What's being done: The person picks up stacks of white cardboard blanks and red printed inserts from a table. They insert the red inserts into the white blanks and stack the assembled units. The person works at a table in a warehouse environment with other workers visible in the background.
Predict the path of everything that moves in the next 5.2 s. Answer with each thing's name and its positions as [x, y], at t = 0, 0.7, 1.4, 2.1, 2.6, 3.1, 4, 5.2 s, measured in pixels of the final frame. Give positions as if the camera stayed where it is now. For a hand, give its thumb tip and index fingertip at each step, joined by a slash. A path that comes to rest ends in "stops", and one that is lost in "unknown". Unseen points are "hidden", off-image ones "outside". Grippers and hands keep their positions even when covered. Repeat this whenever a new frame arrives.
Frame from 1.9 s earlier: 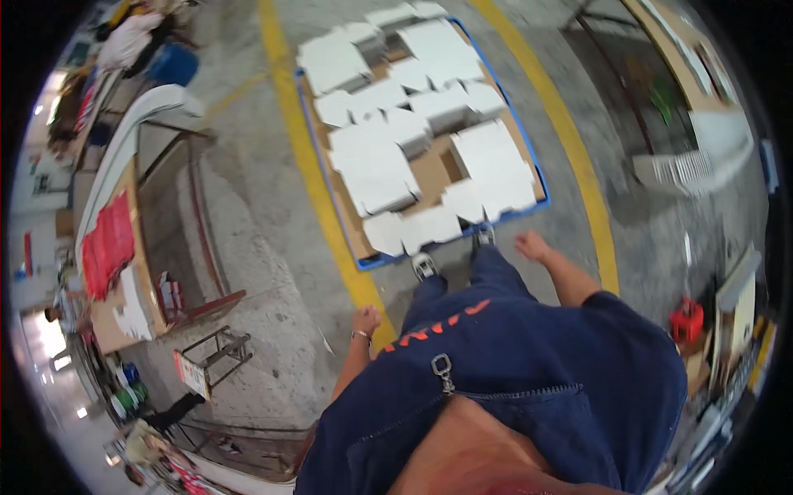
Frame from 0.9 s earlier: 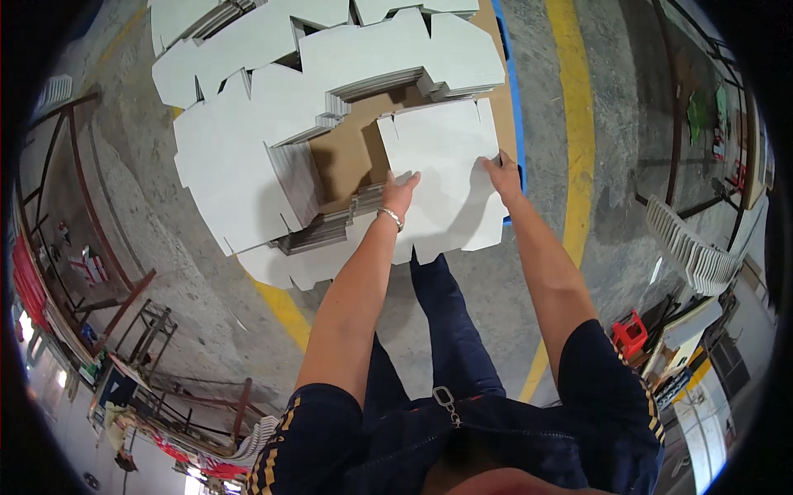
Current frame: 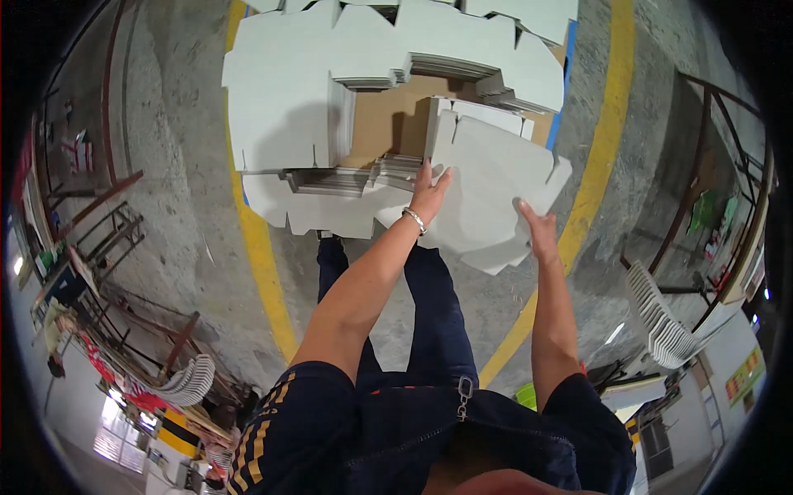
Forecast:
stack of white cardboard blanks: [477, 198] [413, 285] [132, 382] [93, 320] [59, 286] [37, 251] [40, 213] [36, 216]
left hand: [452, 172]/[426, 159] [335, 246]/[350, 223] [177, 387]/[163, 369] [153, 370]/[149, 349] [98, 348]/[97, 332] [48, 290]/[48, 276] unknown
right hand: [520, 202]/[522, 199] [462, 406]/[532, 368] [127, 480]/[90, 446] [57, 361]/[54, 348] [30, 301]/[32, 288] unknown

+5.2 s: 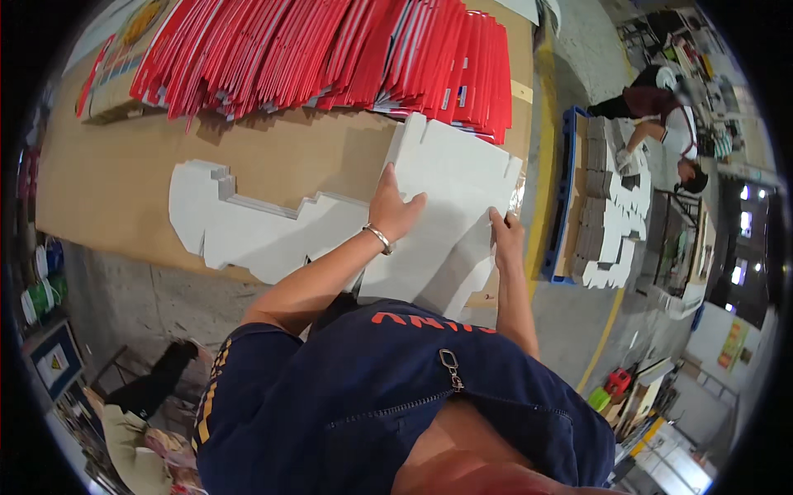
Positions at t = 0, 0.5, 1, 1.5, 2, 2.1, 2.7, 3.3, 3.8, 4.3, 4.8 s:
stack of white cardboard blanks: [428, 235] [426, 233] [427, 230] [427, 231] [431, 230] [432, 225] [439, 232] [452, 243] [439, 222] [433, 235] [439, 221]
left hand: [422, 196]/[385, 165] [422, 193]/[387, 162] [421, 193]/[386, 163] [417, 193]/[388, 166] [421, 185]/[383, 158] [421, 172]/[383, 161] [422, 178]/[400, 179] [416, 280]/[386, 219] [297, 239]/[283, 203] [297, 245]/[281, 188] [305, 225]/[296, 193]
right hand: [491, 212]/[491, 214] [498, 211]/[495, 214] [498, 210]/[496, 211] [501, 212]/[499, 213] [505, 213]/[501, 212] [506, 213]/[502, 212] [518, 222]/[522, 203] [521, 270]/[538, 239] [521, 261]/[532, 239] [550, 292]/[565, 231] [570, 253]/[565, 227]

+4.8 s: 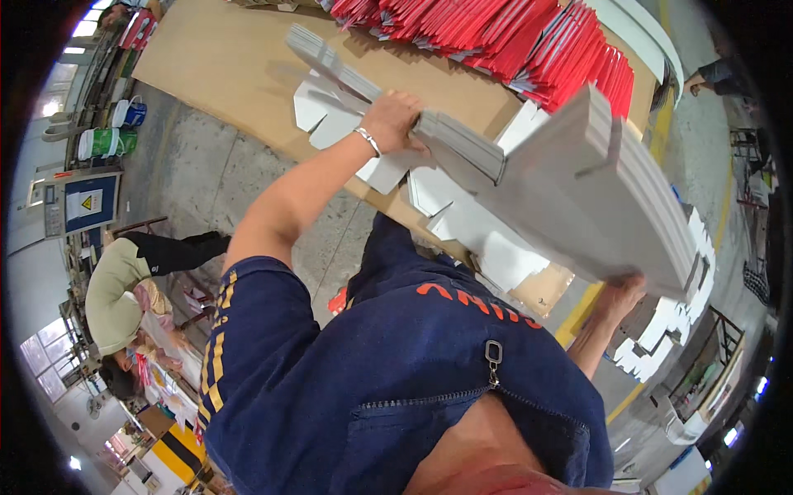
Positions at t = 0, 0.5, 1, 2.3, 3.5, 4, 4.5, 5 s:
stack of white cardboard blanks: [539, 192] [487, 203] [467, 190] [195, 120] [174, 43] [173, 47] [172, 54] [166, 56]
left hand: [419, 148]/[425, 116] [401, 140]/[408, 124] [397, 147]/[404, 116] [162, 176]/[172, 164] [162, 64]/[163, 55] [168, 66]/[169, 47] stops
right hand: [636, 276]/[637, 256] [633, 360]/[646, 327] [588, 319]/[605, 289] [226, 41]/[259, 43] [180, 31]/[202, 19] [162, 45]/[190, 27] [145, 56]/[168, 38] [146, 52]/[174, 32]

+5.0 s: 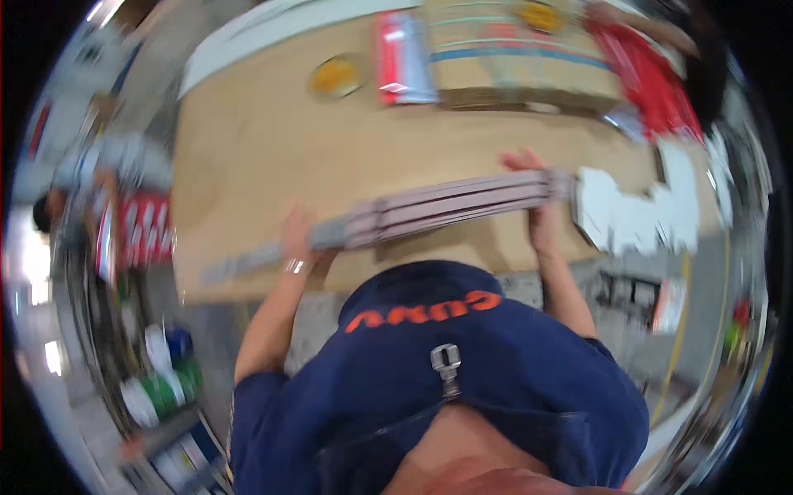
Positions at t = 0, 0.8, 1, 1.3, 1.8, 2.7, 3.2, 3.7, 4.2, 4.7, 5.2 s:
stack of white cardboard blanks: [409, 214] [390, 233] [352, 248] [295, 260] [289, 258] [320, 265] [273, 270] [273, 269] [276, 265] stops
left hand: [328, 243]/[318, 213] [325, 288]/[316, 266] [289, 301]/[288, 277] [245, 300]/[255, 280] [239, 285]/[243, 277] [174, 271]/[158, 268] [180, 286]/[191, 281] [179, 283]/[188, 281] [179, 282]/[185, 276] stops
right hand: [541, 198]/[524, 150] [460, 167]/[477, 178] [416, 193]/[436, 197] [341, 211]/[369, 222] [338, 207]/[367, 220] [341, 213]/[369, 225] [337, 216]/[364, 230] [345, 211]/[364, 224] [344, 212]/[367, 226] [343, 209]/[363, 225] [337, 213]/[358, 227]

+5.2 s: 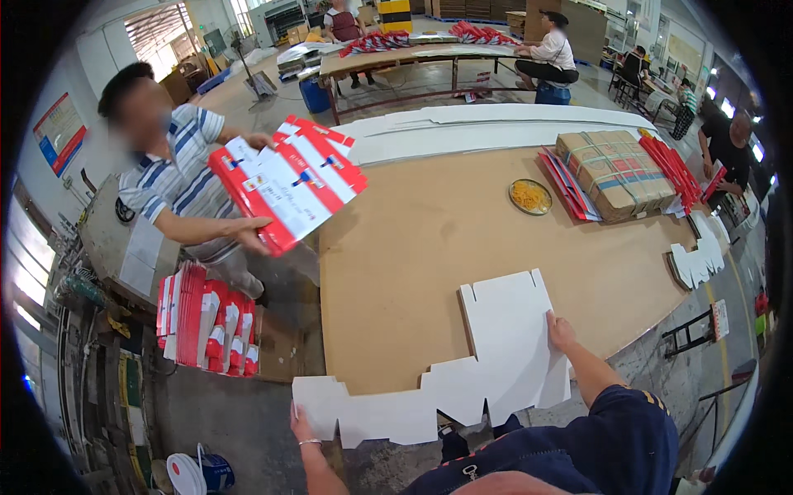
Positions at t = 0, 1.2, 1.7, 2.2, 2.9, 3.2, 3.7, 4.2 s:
stack of white cardboard blanks: [489, 371] [487, 375] [483, 373] [489, 372] [484, 379] [510, 363] [495, 374] [486, 380]
left hand: [297, 405]/[298, 401] [300, 407]/[312, 403] [299, 406]/[310, 400] [304, 407]/[312, 398] [323, 405]/[309, 400] [448, 411]/[432, 382] [403, 427]/[367, 392] [315, 415]/[313, 408]
right hand: [549, 312]/[553, 327] [551, 319]/[558, 335] [542, 319]/[553, 317] [463, 415]/[442, 394] [471, 406]/[451, 389] [476, 403]/[457, 387] [483, 400]/[462, 382] [494, 399]/[471, 382]

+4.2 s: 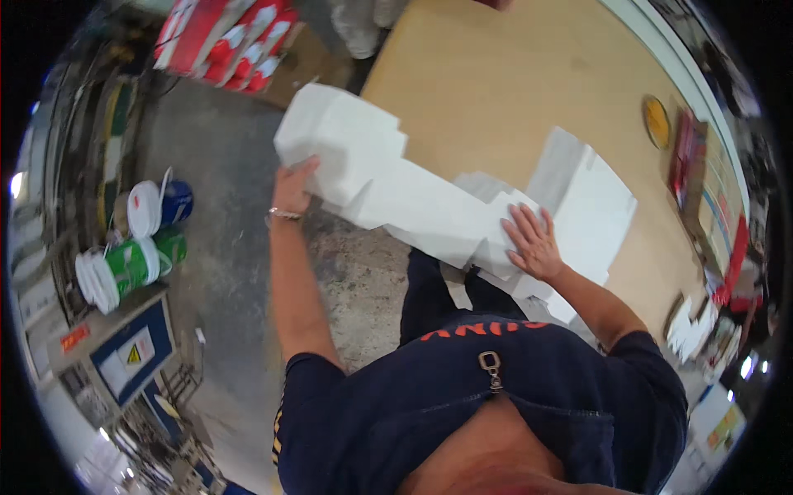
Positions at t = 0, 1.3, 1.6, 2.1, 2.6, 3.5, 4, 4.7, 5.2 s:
stack of white cardboard blanks: [527, 235] [543, 247] [538, 242] [573, 260] [577, 265] [537, 242] [584, 257] [534, 240] [567, 258]
left hand: [312, 160]/[313, 150] [321, 201]/[317, 167] [335, 186]/[332, 171] [498, 296]/[505, 264] [543, 322]/[574, 291] [391, 209]/[370, 191] [575, 329]/[593, 314] [331, 196]/[343, 176] [500, 291]/[503, 261]
right hand: [510, 255]/[505, 222] [516, 249]/[512, 219] [526, 255]/[522, 225] [529, 256]/[526, 228] [537, 256]/[536, 231] [524, 260]/[527, 229] [534, 267]/[538, 239] [537, 271]/[539, 242] [528, 272]/[542, 237]

